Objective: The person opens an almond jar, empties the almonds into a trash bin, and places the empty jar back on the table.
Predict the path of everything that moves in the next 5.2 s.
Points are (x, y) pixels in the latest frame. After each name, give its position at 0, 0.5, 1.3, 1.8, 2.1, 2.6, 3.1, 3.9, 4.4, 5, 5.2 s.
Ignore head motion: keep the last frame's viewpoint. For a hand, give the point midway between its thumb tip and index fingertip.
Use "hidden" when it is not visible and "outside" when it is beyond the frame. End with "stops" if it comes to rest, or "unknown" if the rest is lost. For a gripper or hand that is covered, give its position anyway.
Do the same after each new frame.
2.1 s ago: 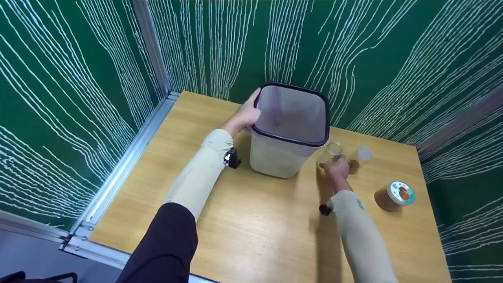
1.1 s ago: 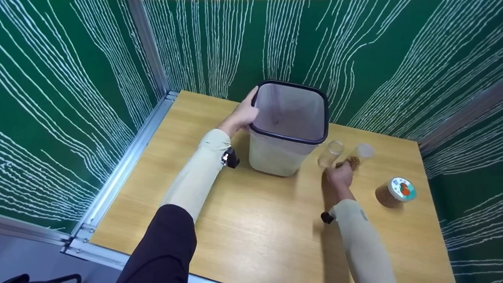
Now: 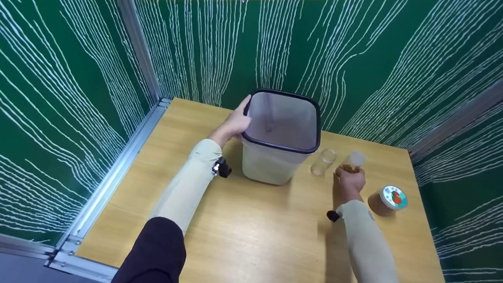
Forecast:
clear plastic almond jar: (352, 164) (352, 166) (351, 179) (344, 179) (339, 179) (328, 179) (318, 185) (299, 195) (287, 197) (282, 199) (281, 201)
round translucent white jar lid: (357, 159) (358, 160) (357, 173) (349, 172) (344, 172) (332, 171) (320, 175) (292, 185) (276, 191) (269, 196) (266, 198)
left hand: (259, 105) (259, 105) (259, 107) (259, 107) (259, 107) (260, 106) (254, 112) (253, 172) (274, 188) (281, 196) (280, 199)
right hand: (357, 167) (359, 168) (356, 183) (345, 182) (343, 183) (333, 184) (324, 190) (309, 197) (301, 199) (296, 200) (295, 202)

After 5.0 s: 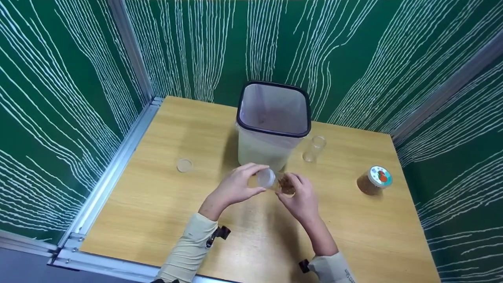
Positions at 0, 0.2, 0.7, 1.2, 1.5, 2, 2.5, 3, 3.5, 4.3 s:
right hand: (291, 182) (290, 183) (293, 184) (294, 182) (296, 182) (298, 184) (300, 184) (302, 185) stops

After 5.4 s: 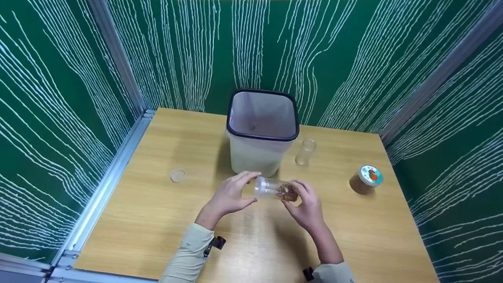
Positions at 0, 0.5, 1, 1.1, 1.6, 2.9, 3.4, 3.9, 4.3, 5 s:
clear plastic almond jar: (277, 189) (277, 190) (275, 192) (275, 192) (273, 194) (275, 197) (277, 199) stops
round translucent white jar lid: (259, 186) (258, 187) (257, 189) (257, 189) (253, 189) (220, 190) (205, 186) (195, 182) (195, 178) (192, 177)
left hand: (269, 186) (270, 186) (271, 188) (270, 188) (265, 189) (234, 189) (218, 184) (209, 178) (207, 175) (205, 175)
right hand: (295, 189) (295, 191) (294, 192) (293, 192) (292, 194) (294, 198) (295, 200) stops

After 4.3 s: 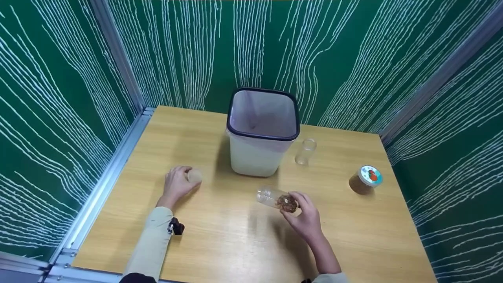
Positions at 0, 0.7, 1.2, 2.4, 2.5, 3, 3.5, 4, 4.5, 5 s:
clear plastic almond jar: (277, 200) (277, 201) (277, 202) (290, 191) (294, 186) (319, 162) (342, 133) (349, 112) (344, 96) (330, 90)
left hand: (206, 174) (204, 174) (204, 175) (221, 145) (224, 136) (236, 109) (245, 106) stops
right hand: (295, 201) (296, 202) (295, 203) (308, 193) (312, 189) (336, 165) (361, 137) (368, 116) (362, 99) (350, 92)

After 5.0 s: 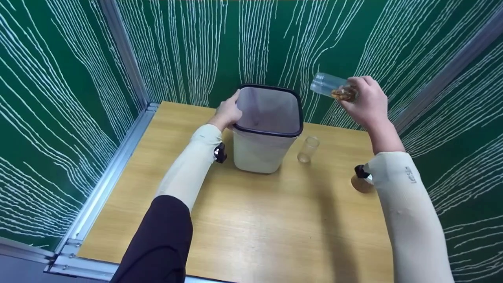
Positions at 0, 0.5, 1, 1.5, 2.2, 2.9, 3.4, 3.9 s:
clear plastic almond jar: (334, 88) (325, 90) (315, 90) (313, 91) (305, 90) (300, 94) (299, 95) (295, 98)
right hand: (353, 89) (346, 92) (337, 90) (333, 90) (327, 86) (321, 86) (320, 87) (317, 91)

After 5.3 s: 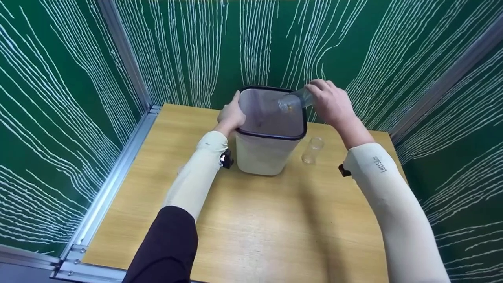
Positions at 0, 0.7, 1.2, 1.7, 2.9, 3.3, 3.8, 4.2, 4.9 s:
clear plastic almond jar: (297, 100) (293, 106) (308, 92) (340, 95) (342, 136) (337, 147) (330, 156) (327, 159) (327, 159)
right hand: (320, 91) (317, 96) (330, 93) (347, 102) (347, 139) (342, 150) (336, 159) (334, 161) (336, 164)

